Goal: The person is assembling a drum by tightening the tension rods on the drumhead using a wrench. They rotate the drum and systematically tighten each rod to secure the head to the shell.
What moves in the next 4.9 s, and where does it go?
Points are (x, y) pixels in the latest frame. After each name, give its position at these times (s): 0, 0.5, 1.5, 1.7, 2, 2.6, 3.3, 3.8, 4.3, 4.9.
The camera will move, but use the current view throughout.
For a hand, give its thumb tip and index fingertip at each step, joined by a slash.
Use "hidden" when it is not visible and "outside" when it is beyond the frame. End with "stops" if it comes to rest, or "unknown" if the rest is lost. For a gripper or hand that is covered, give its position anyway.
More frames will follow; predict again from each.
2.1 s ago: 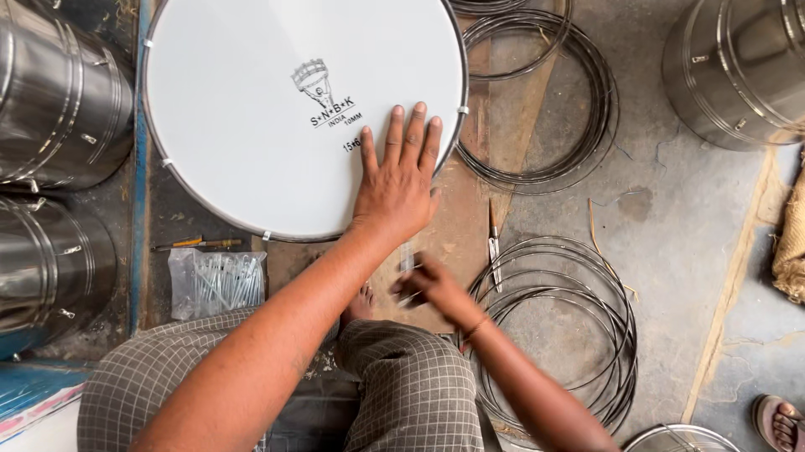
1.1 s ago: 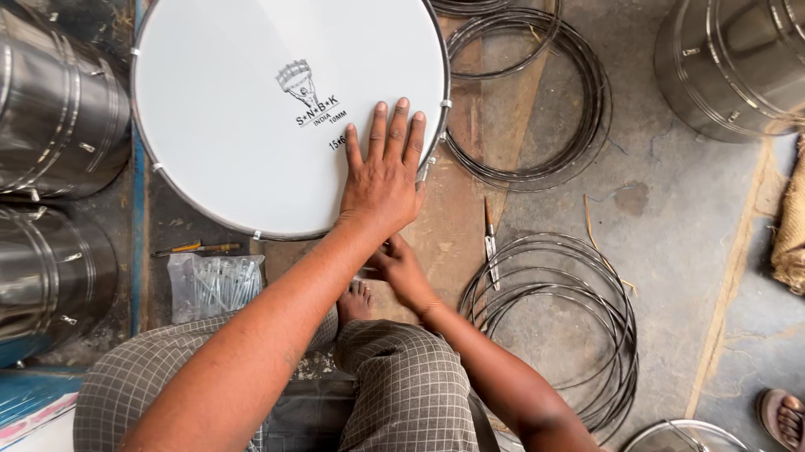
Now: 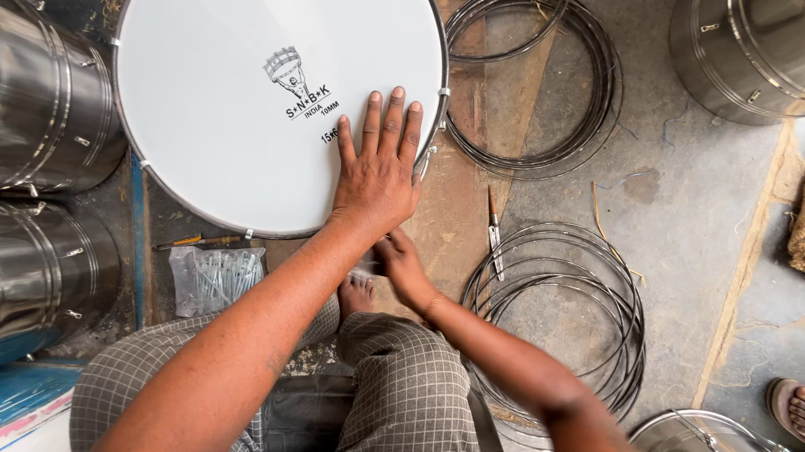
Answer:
steel drum with white drumheads: (280, 83) (277, 87) (257, 105) (291, 105) (286, 102) (250, 103) (272, 91) (277, 101) stops
small steel wrench: (370, 265) (401, 258) (442, 254) (441, 207) (452, 150) (434, 235) (424, 233) (418, 231) (424, 248) (431, 270)
left hand: (417, 172)/(415, 105) (412, 175)/(407, 110) (335, 261)/(248, 213) (162, 144)/(120, 136) (181, 179)/(181, 185) (305, 245)/(218, 185) (412, 195)/(395, 119) (407, 200)/(395, 127) (404, 193)/(397, 129) (378, 245)/(334, 180)
right hand: (379, 239)/(373, 230) (405, 259)/(402, 253) (434, 251)/(427, 248) (426, 206)/(427, 210) (438, 146)/(443, 152) (425, 237)/(423, 216) (349, 247)/(340, 246) (406, 230)/(405, 239) (349, 252)/(344, 252) (430, 269)/(425, 280)

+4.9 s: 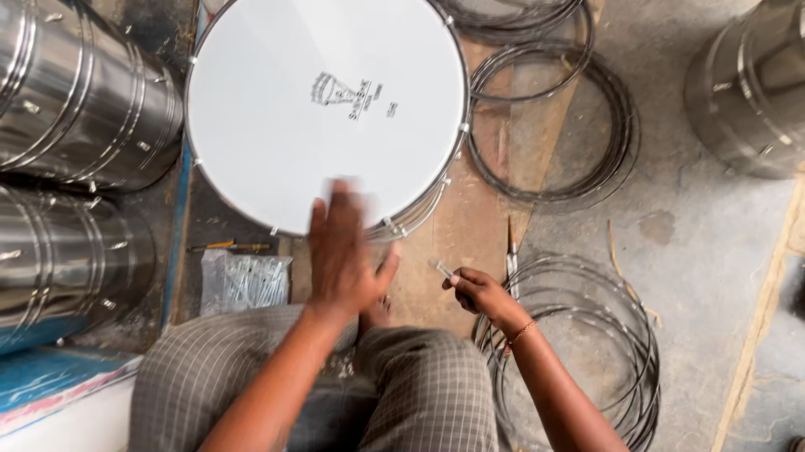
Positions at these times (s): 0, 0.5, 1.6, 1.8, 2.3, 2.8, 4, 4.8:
small steel wrench: (453, 279) (451, 185) hidden hidden (423, 266) hidden (429, 260) (445, 239)
left hand: (409, 246)/(377, 180) (199, 150)/(193, 149) (430, 215)/(397, 135) (436, 203)/(420, 129) (434, 204)/(420, 136) (432, 199)/(422, 137) (430, 201)/(420, 140) (436, 204)/(426, 141)
right hand: (451, 278)/(446, 288) (429, 189)/(440, 189) (378, 257)/(368, 252) (373, 243)/(365, 238) (423, 270)/(418, 266) (376, 251)/(366, 249) (425, 263)/(419, 267) (432, 240)/(424, 249)

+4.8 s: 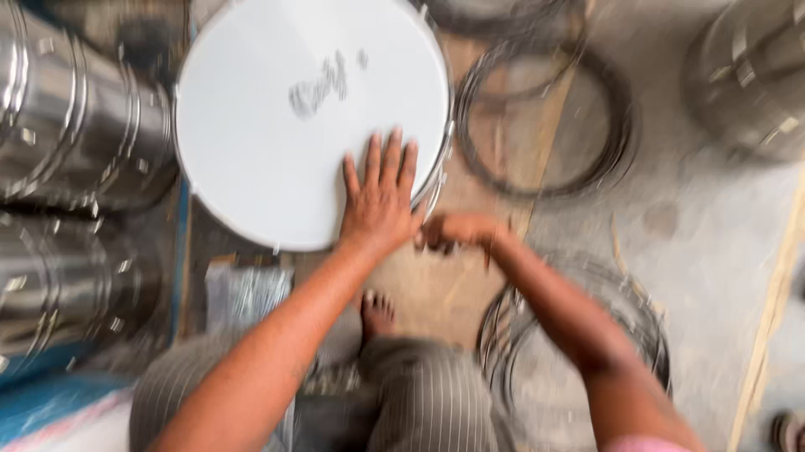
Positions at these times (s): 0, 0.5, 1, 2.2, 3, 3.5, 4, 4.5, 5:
steel drum with white drumheads: (314, 119) (312, 121) (310, 120) (282, 125) (302, 113) (295, 118) (318, 124) stops
small steel wrench: (440, 244) hidden hidden (458, 285) (477, 115) (442, 263) (389, 298) (402, 293) (414, 288)
left hand: (425, 210)/(412, 149) (419, 201)/(407, 142) (415, 200)/(404, 142) (344, 255)/(259, 221) (270, 218)/(256, 221) (353, 252)/(278, 205) (452, 217)/(424, 142) (454, 218)/(435, 144) (450, 216)/(433, 144)
right hand: (427, 245)/(420, 254) (367, 256)/(364, 250) (372, 248)/(365, 242) (449, 287)/(452, 295) (462, 114)/(463, 123) (438, 266)/(430, 260) (385, 274)/(378, 267) (407, 269)/(400, 272) (411, 289)/(407, 283)

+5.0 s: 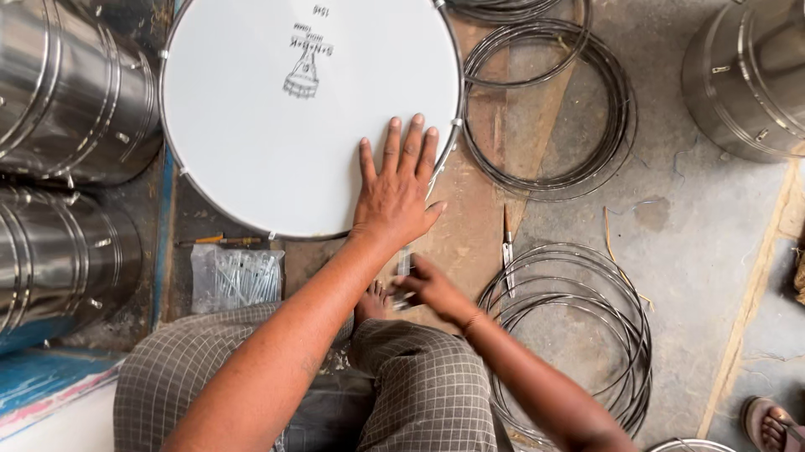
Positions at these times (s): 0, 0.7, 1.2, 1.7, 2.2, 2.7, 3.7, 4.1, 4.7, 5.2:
steel drum with white drumheads: (312, 98) (316, 91) (301, 112) (301, 112) (307, 104) (293, 118) (238, 15) (220, 42) (377, 126) (368, 118)
small steel wrench: (402, 276) (446, 237) (447, 287) (404, 278) (407, 280) (411, 282) (441, 183) (456, 150) outside (175, 118)
left hand: (444, 206)/(431, 129) (435, 209)/(430, 134) (337, 168)/(291, 130) (399, 221)/(338, 157) (421, 203)/(414, 137) (419, 202)/(353, 137) (302, 75)/(281, 62) (102, 5)/(89, 8) (282, 151)/(285, 157) (317, 227)/(315, 215)
right hand: (399, 278)/(395, 271) (430, 230)/(433, 237) (443, 290)/(433, 283) (402, 273)/(399, 269) (373, 249)/(364, 246) (402, 258)/(394, 255) (430, 175)/(431, 184) (458, 97)/(464, 117) (477, 45)/(507, 41) (209, 140)/(200, 115)

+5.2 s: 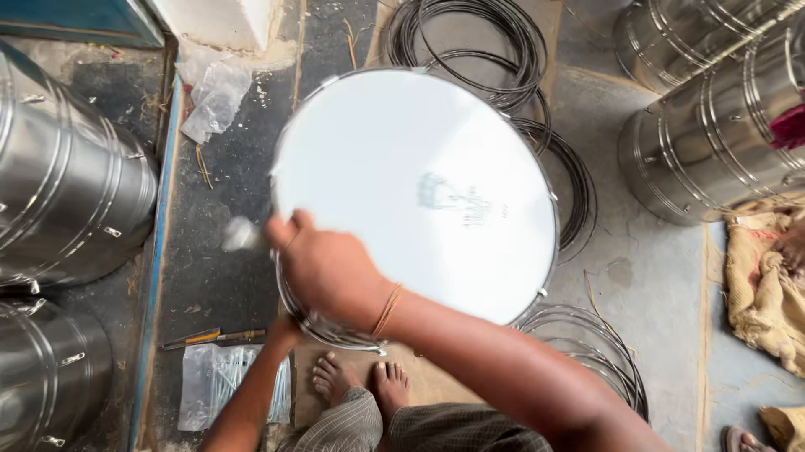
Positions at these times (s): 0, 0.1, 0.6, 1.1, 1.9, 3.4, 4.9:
steel drum with white drumheads: (409, 216) (402, 219) (446, 256) (431, 241) (417, 213) (411, 220) (481, 222)
small steel wrench: (258, 236) (254, 291) (364, 346) (531, 354) (425, 369) (475, 317) (585, 429)
left hand: (316, 320)/(310, 306) (340, 343)/(337, 328) (287, 269)/(251, 241) (487, 353)/(466, 300) (524, 309)/(513, 243) (502, 305)/(505, 244) (457, 320)/(463, 269)
right hand: (293, 256)/(284, 232) (285, 298)/(287, 282) (377, 362)/(373, 330) (528, 349)/(516, 343) (423, 348)/(414, 334) (464, 330)/(460, 335) (595, 439)/(600, 429)

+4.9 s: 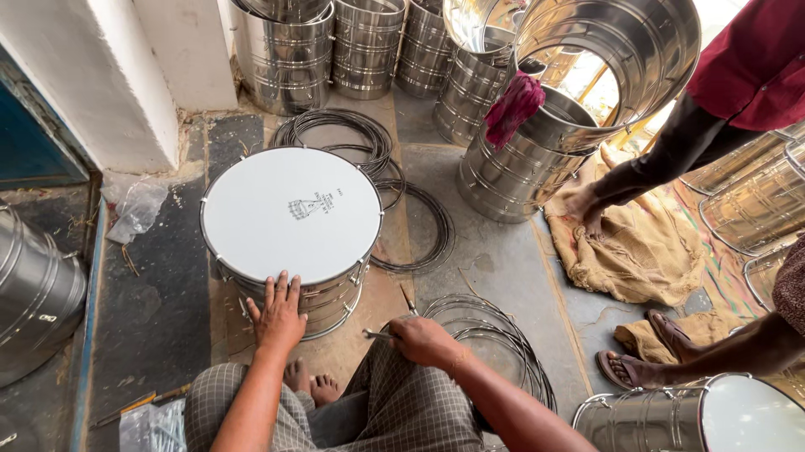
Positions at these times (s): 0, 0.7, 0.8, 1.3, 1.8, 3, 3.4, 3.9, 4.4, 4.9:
small steel wrench: (385, 335) (383, 302) (383, 310) (403, 285) (389, 295) (379, 315) (381, 315) (379, 317) (378, 305) (392, 302)
left hand: (304, 315)/(295, 276) (304, 320)/(293, 285) (304, 319)/(293, 284) (306, 320)/(296, 285) (305, 314)/(293, 281) (307, 309)/(294, 274) (343, 313)/(332, 265) (318, 292)/(273, 255) (289, 282)/(239, 253) (278, 300)/(234, 264)
right hand: (390, 337)/(396, 333) (388, 315)/(389, 306) (390, 317)/(392, 312) (410, 297)/(412, 292) (395, 304)/(398, 302) (385, 323)/(387, 318) (388, 323)/(390, 320) (382, 320)/(385, 318) (385, 313)/(388, 316) (392, 300)/(392, 304)

